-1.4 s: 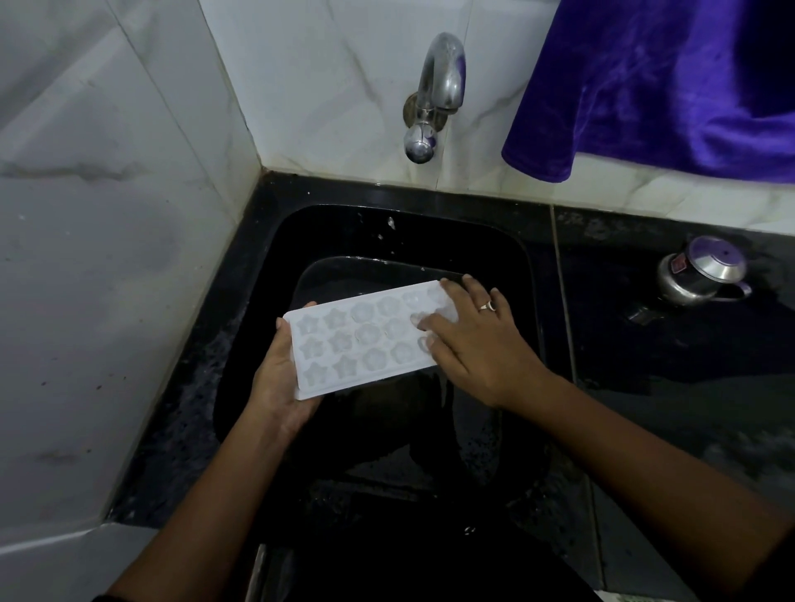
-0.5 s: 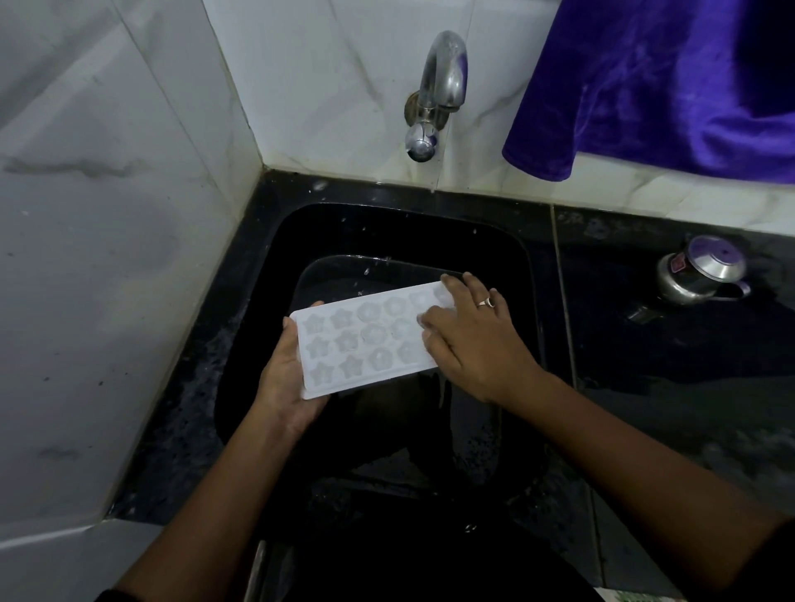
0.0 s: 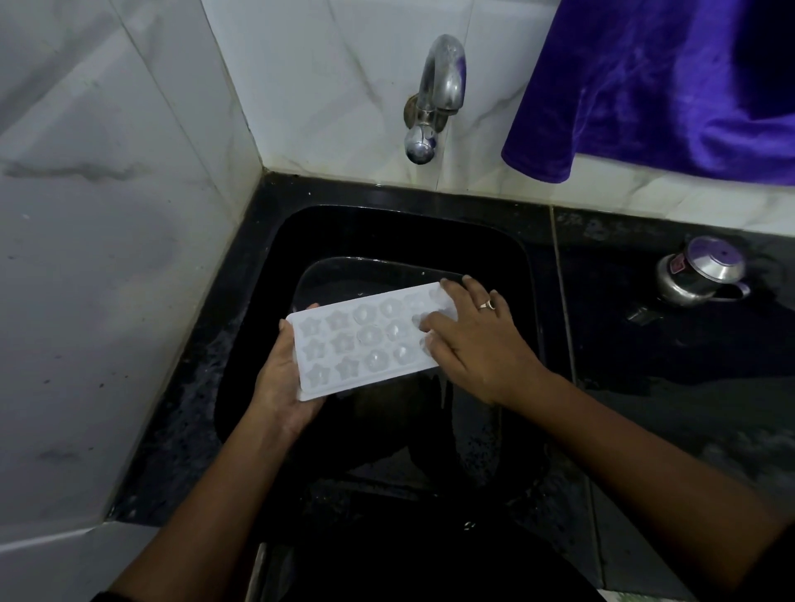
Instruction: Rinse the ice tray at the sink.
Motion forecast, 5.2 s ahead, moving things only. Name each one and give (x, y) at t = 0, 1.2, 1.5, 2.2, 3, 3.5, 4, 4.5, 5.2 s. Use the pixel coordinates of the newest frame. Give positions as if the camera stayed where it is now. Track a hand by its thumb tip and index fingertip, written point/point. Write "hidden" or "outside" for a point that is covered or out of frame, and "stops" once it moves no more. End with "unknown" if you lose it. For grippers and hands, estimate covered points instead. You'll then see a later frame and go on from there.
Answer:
white ice cube tray: (381, 339) (370, 339) (369, 339) (375, 339) (373, 340) (377, 341) (373, 343) (369, 339) (364, 335)
left hand: (288, 315)/(330, 307) (279, 314)/(320, 306) (278, 316)/(319, 307) (280, 316)/(318, 309) (283, 314)/(320, 309) (282, 316)/(322, 310) (281, 316)/(321, 310) (276, 313)/(317, 307) (276, 314)/(312, 310)
right hand: (431, 333)/(423, 324) (444, 328)/(435, 314) (443, 327)/(433, 313) (442, 328)/(435, 317) (442, 330)/(434, 315) (445, 326)/(439, 316) (445, 328)/(440, 316) (445, 331)/(435, 313) (445, 344)/(437, 328)

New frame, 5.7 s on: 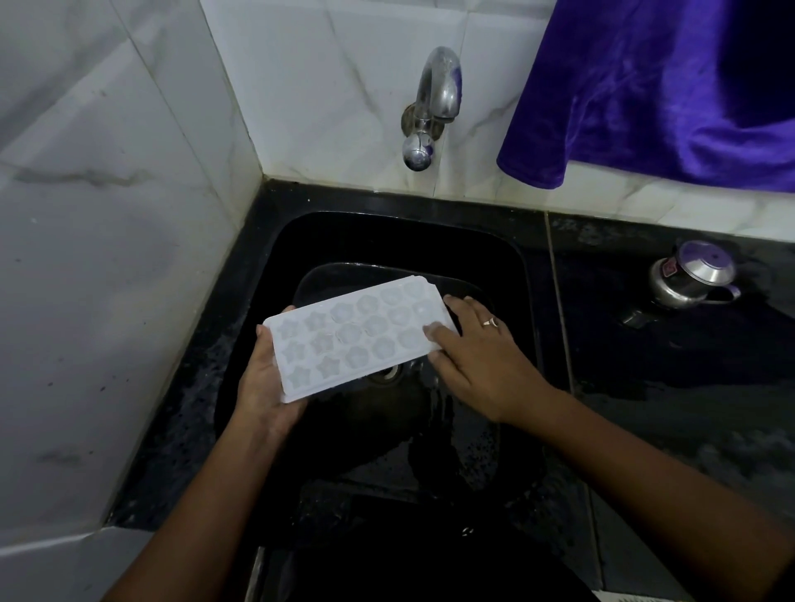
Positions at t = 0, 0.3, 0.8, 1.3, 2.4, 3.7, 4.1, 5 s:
white ice cube tray: (361, 336) (363, 337) (367, 340) (360, 342) (327, 329) (326, 318) (325, 312) (336, 319)
left hand: (272, 318)/(307, 311) (278, 319)/(307, 319) (283, 320)/(312, 320) (270, 320)/(304, 315) (229, 304)/(269, 295) (229, 292)/(269, 284) (228, 290)/(269, 280) (246, 289)/(283, 283)
right hand: (437, 346)/(431, 334) (439, 344)/(431, 330) (437, 347)/(433, 336) (437, 345)/(433, 337) (394, 347)/(398, 334) (388, 335)/(390, 321) (363, 339)/(371, 320) (362, 340)/(385, 331)

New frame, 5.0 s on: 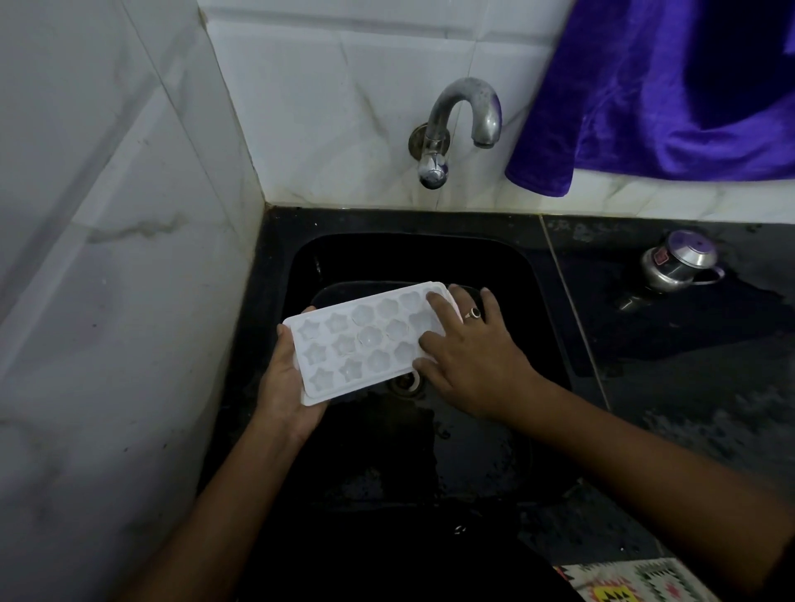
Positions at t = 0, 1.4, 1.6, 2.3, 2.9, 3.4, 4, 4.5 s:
right hand: (417, 358)/(430, 346) (423, 349)/(424, 343) (415, 359)/(419, 344) (421, 364)/(421, 343) (419, 355)/(426, 346) (398, 369)/(408, 351) stops

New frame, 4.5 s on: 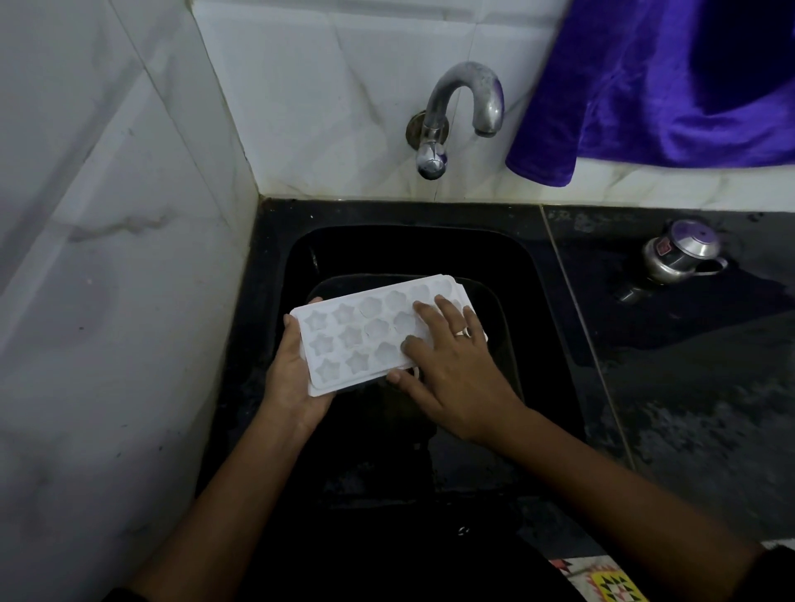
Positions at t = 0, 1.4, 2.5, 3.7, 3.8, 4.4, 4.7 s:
right hand: (400, 366)/(409, 350) (393, 357)/(397, 336) (381, 362)/(391, 349) (380, 364)/(392, 348) (382, 371)/(387, 346) (361, 381)/(364, 353) (363, 379)/(367, 352)

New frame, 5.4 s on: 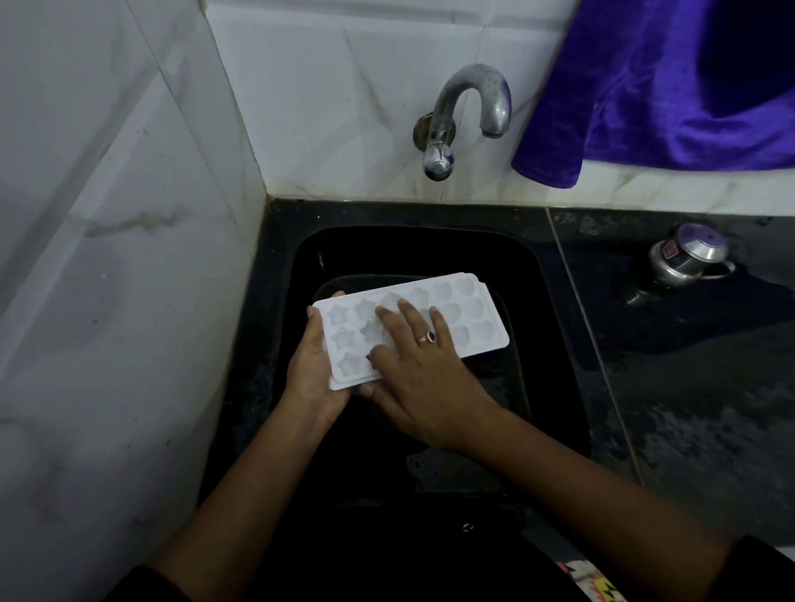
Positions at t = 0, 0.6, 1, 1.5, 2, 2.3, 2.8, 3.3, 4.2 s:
white ice cube tray: (410, 329) (411, 329) (398, 331) (412, 337) (417, 339) (411, 338) (423, 342) (390, 344) (446, 293)
left hand: (310, 309)/(344, 301) (310, 310)/(345, 300) (304, 311)/(339, 303) (320, 314)/(356, 306) (322, 314)/(362, 305) (321, 312)/(365, 304) (323, 312)/(364, 305) (299, 315)/(336, 309) (336, 263)/(375, 272)
right hand: (370, 385)/(378, 355) (372, 383)/(378, 355) (378, 384)/(374, 351) (359, 399)/(356, 366) (359, 400)/(355, 367) (361, 401)/(355, 367) (359, 399)/(355, 368) (465, 365)/(455, 316) (528, 243)/(515, 266)

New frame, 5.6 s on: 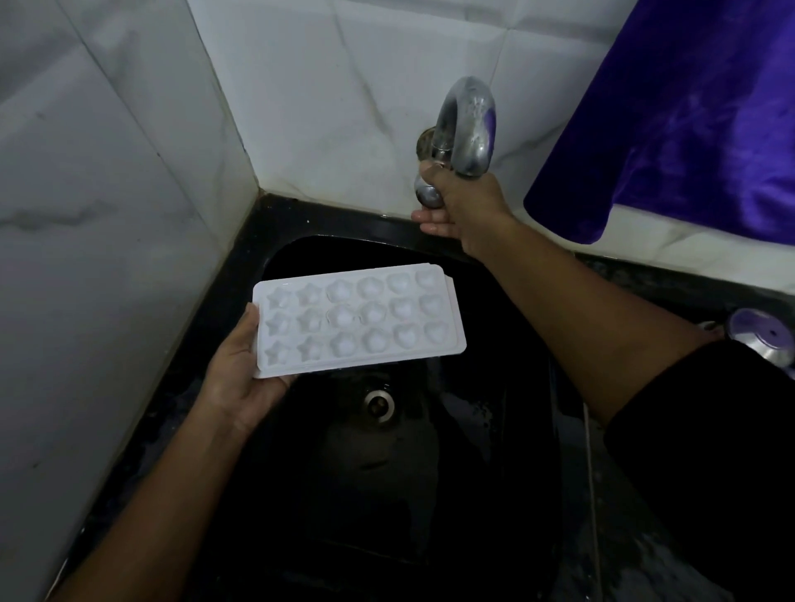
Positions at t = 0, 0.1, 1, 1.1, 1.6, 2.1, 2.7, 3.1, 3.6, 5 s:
white ice cube tray: (358, 319) (361, 319) (331, 320) (327, 322) (347, 324) (365, 327) (374, 318) (396, 313) (429, 314) (478, 312)
left hand: (256, 304)/(301, 298) (258, 304)/(304, 298) (226, 319)/(276, 307) (222, 321)/(273, 308) (247, 310)/(283, 292) (270, 310)/(302, 289) (283, 293)/(316, 281) (309, 287)/(346, 276) (332, 282)/(363, 273) (381, 279)/(417, 273)
right hand: (423, 171)/(430, 185) (427, 168)/(433, 186) (423, 276)/(403, 278) (421, 291)/(399, 281) (439, 283)/(423, 290) (431, 265)/(440, 267) (417, 395)/(422, 315) (418, 390)/(418, 307) (422, 386)/(429, 302) (420, 377)/(407, 324)

